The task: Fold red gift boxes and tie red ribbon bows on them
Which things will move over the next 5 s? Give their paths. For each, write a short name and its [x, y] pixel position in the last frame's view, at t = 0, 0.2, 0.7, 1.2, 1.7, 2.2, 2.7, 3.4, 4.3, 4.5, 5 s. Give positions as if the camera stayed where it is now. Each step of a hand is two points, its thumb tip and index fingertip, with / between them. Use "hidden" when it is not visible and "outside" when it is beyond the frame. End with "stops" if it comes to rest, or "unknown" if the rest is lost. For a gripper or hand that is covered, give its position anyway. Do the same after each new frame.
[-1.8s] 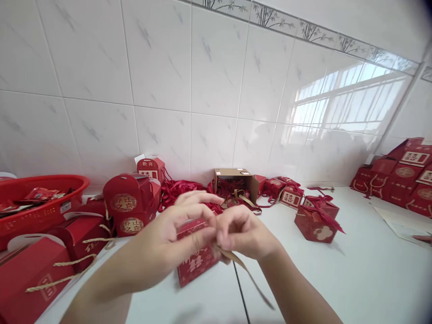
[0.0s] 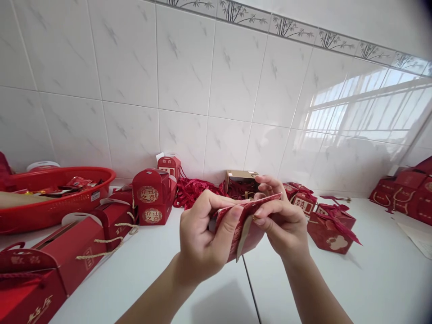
red floral gift box with gold characters: [242, 229] [242, 229] [244, 225] [239, 227] [238, 262] [232, 263] [224, 258] [254, 208] [237, 230] [240, 226] [243, 222]
tan handle strap: [244, 236] [244, 234] [256, 225] [255, 244] [259, 262] [250, 261] [241, 259] [249, 209] [223, 255] [225, 239] [225, 231]
left hand: [236, 209]/[240, 213] [239, 212]/[241, 214] [257, 234]/[246, 230] [263, 248]/[263, 231] [257, 242]/[273, 245] [234, 233]/[244, 242] [218, 233]/[222, 248] [238, 215]/[219, 217] [221, 205]/[226, 207] [237, 226]/[247, 214] [247, 221]/[254, 220]
right hand: [254, 217]/[255, 219] [254, 218]/[256, 218] [260, 216]/[279, 187] [259, 235]/[279, 228] [259, 257]/[278, 239] [246, 252]/[262, 236] [230, 253]/[237, 246] [266, 195]/[276, 196] [251, 234]/[256, 236] [252, 231]/[255, 235] [251, 227]/[254, 234]

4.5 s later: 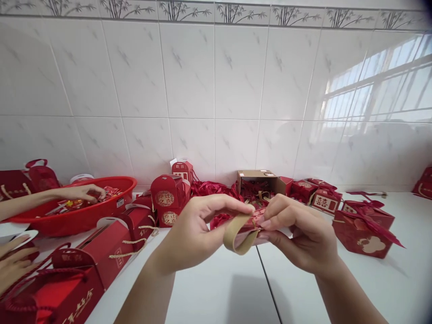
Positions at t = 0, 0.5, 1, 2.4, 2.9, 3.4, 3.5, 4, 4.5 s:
red floral gift box with gold characters: [250, 227] [252, 223] [254, 217] [273, 218] [267, 227] [265, 230] [264, 230] [255, 237] [268, 213]
tan handle strap: [235, 239] [234, 231] [240, 243] [245, 231] [240, 212] [238, 217] [238, 217] [239, 192] [280, 167]
left hand: [246, 227]/[256, 214] [255, 221]/[263, 220] [250, 231]/[266, 225] [256, 220]/[267, 221] [258, 211]/[256, 202] [259, 214]/[252, 194] [258, 214]/[254, 195] [255, 202]/[241, 180] [243, 196]/[247, 179]
right hand: [263, 232]/[266, 235] [261, 228]/[264, 234] [264, 226]/[270, 231] [267, 222]/[264, 214] [265, 217]/[264, 216] [261, 216]/[262, 217] [260, 217]/[262, 218] [254, 207]/[254, 199] [277, 175]/[267, 183]

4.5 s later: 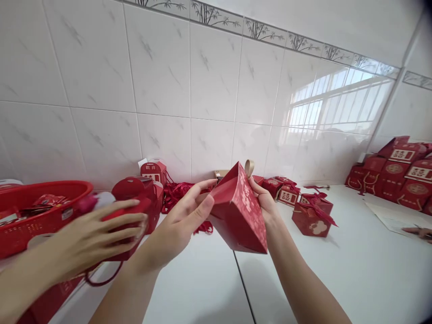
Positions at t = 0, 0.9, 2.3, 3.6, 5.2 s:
red floral gift box with gold characters: [238, 212] [224, 206] [252, 194] [275, 198] [275, 198]
tan handle strap: [249, 168] hidden [272, 162] hidden hidden
red petal-top gift box with cord handle: [121, 229] [121, 229] [121, 229] [140, 247] [217, 196]
red satin ribbon: [86, 204] [86, 204] hidden hidden [161, 213]
left hand: [214, 197]/[219, 181] [214, 193]/[204, 172] [163, 180]/[137, 161] [159, 237]/[149, 223] unknown
right hand: [247, 176]/[238, 184] [230, 185]/[220, 189] [268, 174]/[268, 176] [290, 175]/[290, 168] [217, 213]/[233, 175]

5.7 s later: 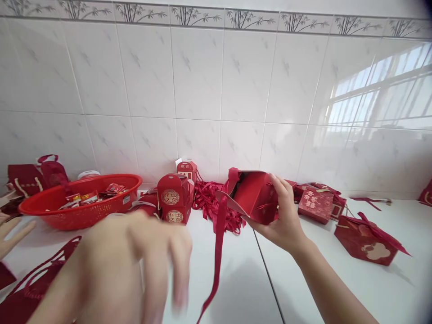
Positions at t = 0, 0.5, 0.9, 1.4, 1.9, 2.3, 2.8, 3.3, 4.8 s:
red petal-top gift box with cord handle: [251, 196] [243, 210] [239, 210] [241, 213] [245, 201] [248, 194] [244, 251] [242, 255] [252, 270]
red satin ribbon: [221, 225] [213, 222] [217, 213] [216, 217] [221, 216] [220, 216] [218, 237] [232, 224] [252, 240]
right hand: [248, 213]/[270, 174] [248, 225]/[264, 182] [249, 224]/[279, 189] [250, 224]/[281, 199] [245, 219]/[269, 179] [244, 210]/[270, 171] [252, 264]/[244, 212] [243, 227]/[245, 233] [254, 201]/[251, 203]

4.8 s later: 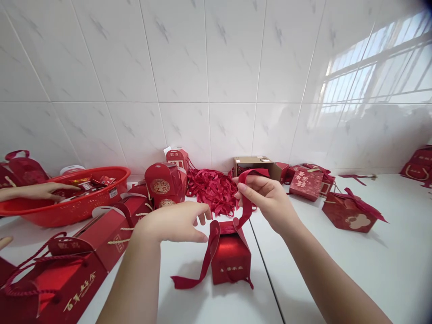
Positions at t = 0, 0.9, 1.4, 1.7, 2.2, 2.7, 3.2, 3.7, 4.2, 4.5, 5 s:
red petal-top gift box with cord handle: [230, 255] [230, 255] [230, 255] [230, 255] [230, 255] [230, 255] [238, 272] [231, 272] stops
red satin ribbon: [238, 223] [242, 224] [241, 224] [240, 223] [239, 224] [242, 225] [244, 238] [240, 242] [240, 242] [237, 243] [234, 244]
left hand: [208, 238]/[209, 224] [213, 238]/[212, 238] [219, 206]/[213, 205] [210, 185]/[211, 185] [197, 174]/[203, 166] [203, 167]/[199, 165] [201, 162]/[207, 164] [195, 158]/[198, 157] [234, 183]/[220, 156] [243, 189]/[227, 161] [228, 182]/[229, 168]
right hand: [238, 185]/[237, 187] [260, 171]/[259, 171] [262, 171]/[261, 169] [266, 168]/[265, 168] [267, 168]/[266, 165] [278, 162]/[276, 158] [286, 159]/[282, 158] [274, 164]/[270, 165] [250, 181]/[243, 181] [241, 196]/[231, 189] [246, 196]/[230, 199]

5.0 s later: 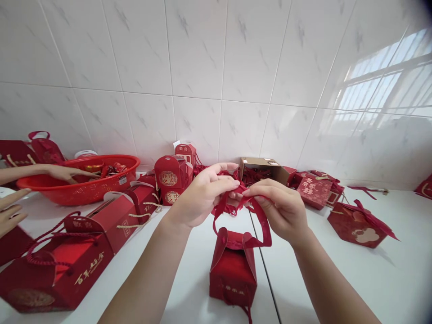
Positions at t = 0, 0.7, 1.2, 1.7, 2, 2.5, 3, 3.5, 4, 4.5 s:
red petal-top gift box with cord handle: [233, 270] [233, 270] [233, 270] [239, 277] [239, 276] [239, 280] [240, 301] [245, 299] [247, 304] [245, 301]
red satin ribbon: [243, 241] [239, 242] [239, 255] [237, 257] [240, 261] [239, 262] [244, 262] [248, 264] [246, 265] [244, 272]
left hand: [240, 180]/[241, 167] [171, 223]/[177, 198] [221, 254]/[220, 245] [227, 254]/[222, 239] [227, 254]/[217, 252] [220, 279]/[212, 278] [241, 260]/[248, 259] [236, 276]/[254, 265] [239, 269]/[249, 276] [233, 260]/[230, 282]
right hand: [257, 196]/[241, 197] [324, 233]/[325, 245] [274, 249]/[263, 232] [244, 267]/[243, 241] [254, 254]/[255, 240] [275, 271]/[285, 291] [246, 264]/[245, 280] [254, 275]/[255, 280] [257, 278]/[256, 282] [268, 272]/[271, 279]

